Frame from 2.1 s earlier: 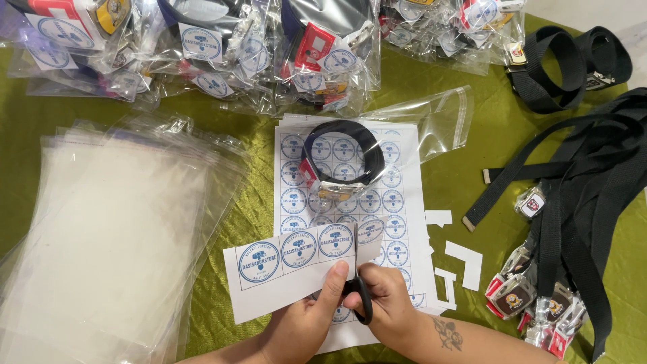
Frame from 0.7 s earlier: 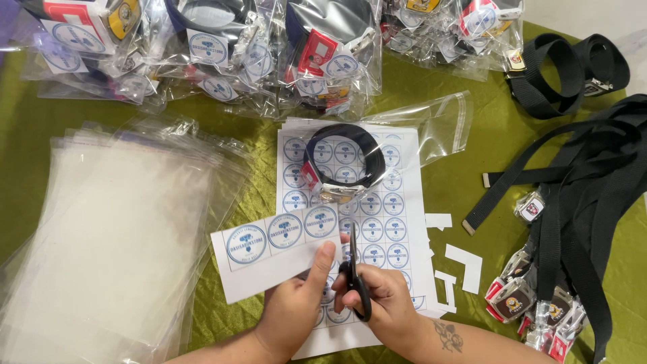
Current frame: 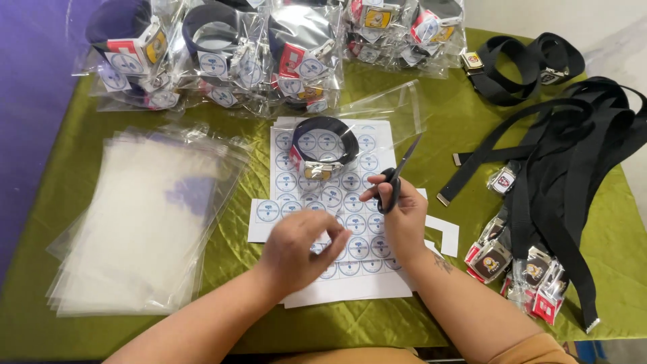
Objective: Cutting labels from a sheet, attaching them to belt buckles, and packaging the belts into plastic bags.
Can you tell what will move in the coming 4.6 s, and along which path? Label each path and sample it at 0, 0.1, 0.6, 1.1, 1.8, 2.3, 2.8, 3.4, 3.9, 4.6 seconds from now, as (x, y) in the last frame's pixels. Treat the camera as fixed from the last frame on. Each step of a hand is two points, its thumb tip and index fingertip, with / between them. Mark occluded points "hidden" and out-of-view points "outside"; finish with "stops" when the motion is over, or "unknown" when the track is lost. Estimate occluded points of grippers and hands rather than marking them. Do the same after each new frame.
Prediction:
black-handled scissors: (393, 179) (396, 180) (399, 191) (398, 195) (403, 189) (353, 237) (357, 231) stops
single square label with blue logo: hidden hidden hidden (354, 198) (344, 193) (325, 185) (336, 194) stops
small blank white paper piece: hidden hidden hidden hidden (366, 183) (353, 174) (364, 186) stops
left hand: (349, 234)/(343, 234) (337, 205)/(330, 194) (343, 211)/(328, 194) (343, 197)/(343, 191) (347, 195)/(344, 199) (328, 188)/(311, 199) (339, 199)/(316, 208) stops
right hand: (381, 184)/(368, 182) (384, 184)/(370, 183) (385, 194)/(374, 193) (380, 200)/(373, 196) (375, 192)/(376, 193) (360, 258)/(331, 250) (359, 250)/(336, 242) (360, 250)/(338, 244) (358, 251)/(340, 247) (355, 249)/(342, 252)

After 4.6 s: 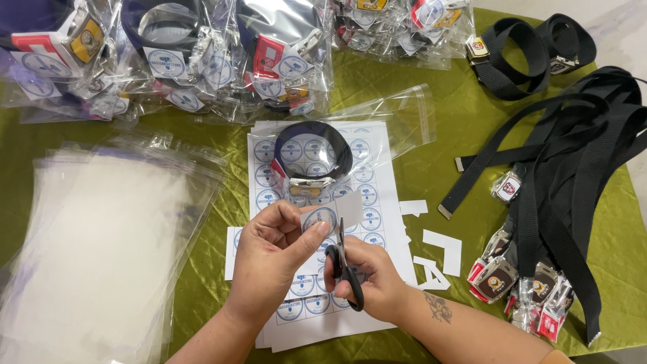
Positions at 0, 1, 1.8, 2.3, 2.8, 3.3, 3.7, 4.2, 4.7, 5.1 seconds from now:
black-handled scissors: (342, 260) (338, 260) (340, 262) (340, 258) (339, 257) (338, 255) (339, 256) (326, 239) (315, 244) (317, 247)
single square label with blue logo: (319, 220) (313, 225) (316, 231) (316, 231) (317, 232) (315, 226) (316, 224) (260, 199) (257, 196) (303, 212)
small blank white paper piece: (350, 209) (344, 215) (349, 220) (349, 220) (350, 222) (348, 223) (347, 221) (288, 190) (285, 187) (331, 211)
left hand: (324, 227)/(299, 234) (318, 221)/(310, 224) (323, 226)/(309, 233) (324, 227)/(308, 234) (326, 228)/(315, 231) (322, 222)/(310, 225) (324, 221)/(307, 221) (263, 196)/(248, 199) (259, 194)/(245, 197) (313, 209)/(304, 202)
right hand: (341, 288)/(328, 280) (328, 288)/(330, 281) (334, 288)/(331, 282) (333, 286)/(333, 280) (331, 280)/(332, 277) (330, 276)/(332, 277) (333, 279)/(330, 280) (319, 260)/(328, 262) (327, 256)/(329, 235) (348, 229)/(342, 218)

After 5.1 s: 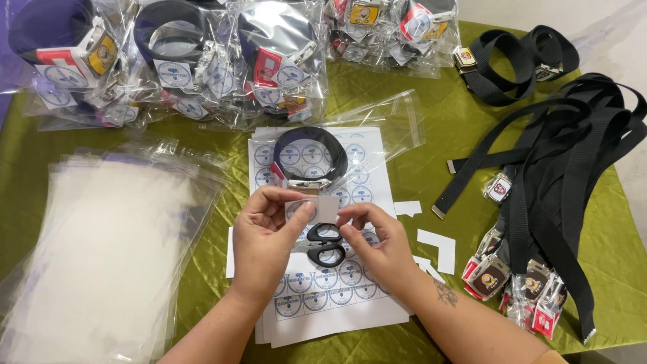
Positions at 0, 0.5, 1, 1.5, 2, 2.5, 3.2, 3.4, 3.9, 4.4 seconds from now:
single square label with blue logo: (301, 210) (305, 210) (320, 214) (339, 231) (340, 207) (342, 206) (345, 206) (343, 206) (342, 206) (349, 216)
small blank white paper piece: (328, 209) (417, 199) (421, 233) stops
left hand: (310, 207)/(302, 201) (314, 205)/(307, 198) (292, 203)/(319, 193) (332, 245)/(337, 198) (304, 197)/(313, 190) (296, 194)/(326, 211) (329, 217)/(331, 211) (330, 217)/(332, 212) (330, 217)/(331, 213) (336, 224)/(337, 217)
right hand: (344, 227)/(338, 218) (427, 205)/(426, 208) (402, 200)/(396, 195) (352, 219)/(351, 214) (352, 215)/(352, 217) (356, 216)/(354, 217) (355, 211)/(355, 214) (354, 213)/(354, 215) (361, 207)/(357, 210) (354, 214)/(353, 209)

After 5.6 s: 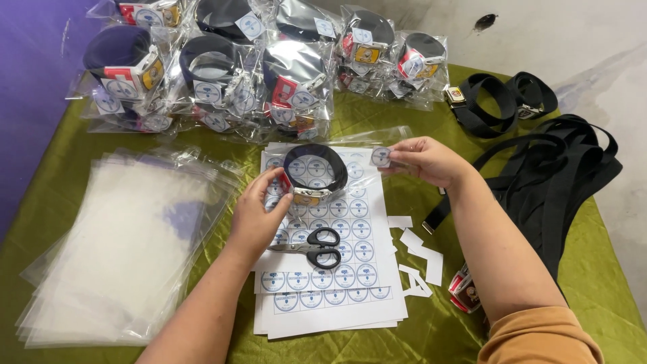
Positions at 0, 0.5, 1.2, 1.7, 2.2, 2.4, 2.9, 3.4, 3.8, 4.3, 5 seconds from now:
single square label with blue logo: (381, 157) (366, 195) (345, 204) (342, 218) (346, 223) (347, 229) (347, 236) (349, 238) (345, 228) (345, 228) (342, 223)
coiled belt in clear plastic bag: (314, 174) (337, 193) (332, 192) (336, 203) (341, 209) (344, 212) (346, 215) (351, 221) (354, 221) stops
left hand: (289, 199)/(283, 171) (306, 217)/(309, 187) (309, 202)/(293, 175) (312, 198)/(309, 186) (323, 212)/(314, 186) (332, 227)/(319, 190) (339, 236)/(322, 190) (343, 246)/(325, 197) (349, 251)/(328, 197) (351, 254)/(329, 196) (355, 254)/(332, 198)
right hand: (388, 156)/(380, 153) (373, 191)/(366, 188) (356, 206)/(349, 196) (359, 216)/(348, 209) (360, 217)/(346, 211) (359, 220)/(345, 210) (362, 232)/(352, 224) (365, 236)/(352, 225) (375, 231)/(351, 214) (376, 234)/(355, 218) (375, 245)/(358, 221)

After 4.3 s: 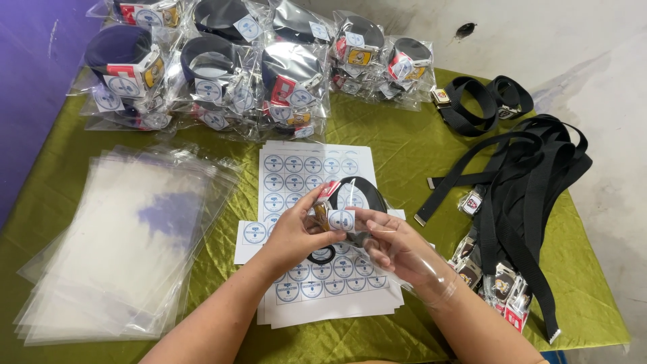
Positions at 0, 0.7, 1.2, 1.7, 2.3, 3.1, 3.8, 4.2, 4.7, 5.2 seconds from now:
single square label with blue logo: (342, 220) (338, 216) (340, 212) (340, 213) (338, 211) (339, 207) (334, 198) (334, 200) stops
left hand: (350, 242)/(326, 188) (353, 242)/(329, 191) (354, 239)/(331, 185) (354, 239)/(331, 185) (357, 240)/(331, 186) (329, 213)/(326, 184) (325, 207)/(322, 184) (325, 212)/(322, 189) (327, 213)/(322, 187) (331, 213)/(325, 184)
right hand: (371, 225)/(350, 210) (371, 236)/(353, 214) (367, 233)/(348, 203) (366, 239)/(350, 202) (370, 242)/(355, 203) (368, 236)/(352, 208) (367, 234)/(351, 201) (363, 238)/(346, 206) stops

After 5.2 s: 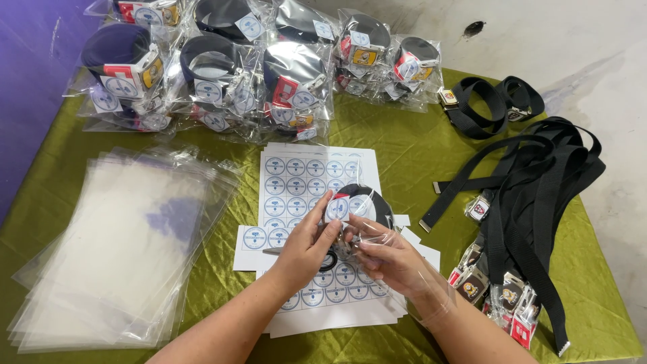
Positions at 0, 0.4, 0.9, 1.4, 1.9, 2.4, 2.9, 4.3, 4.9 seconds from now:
coiled belt in clear plastic bag: (358, 214) (358, 215) (360, 213) (360, 210) (361, 212) (360, 213) (356, 216) (334, 215) (331, 203)
left hand: (332, 219)/(327, 188) (331, 221)/(327, 190) (333, 223)/(327, 187) (339, 228)/(331, 189) (340, 229)/(331, 192) (343, 222)/(336, 197) (332, 213)/(335, 200) (309, 198)/(310, 188) (292, 188)/(295, 185)
right hand: (364, 246)/(347, 216) (364, 243)/(348, 220) (371, 237)/(352, 215) (374, 235)/(360, 214) (372, 240)/(355, 216) (371, 238)/(354, 218) (379, 233)/(354, 211) (352, 224)/(354, 187) (384, 194)/(382, 193)

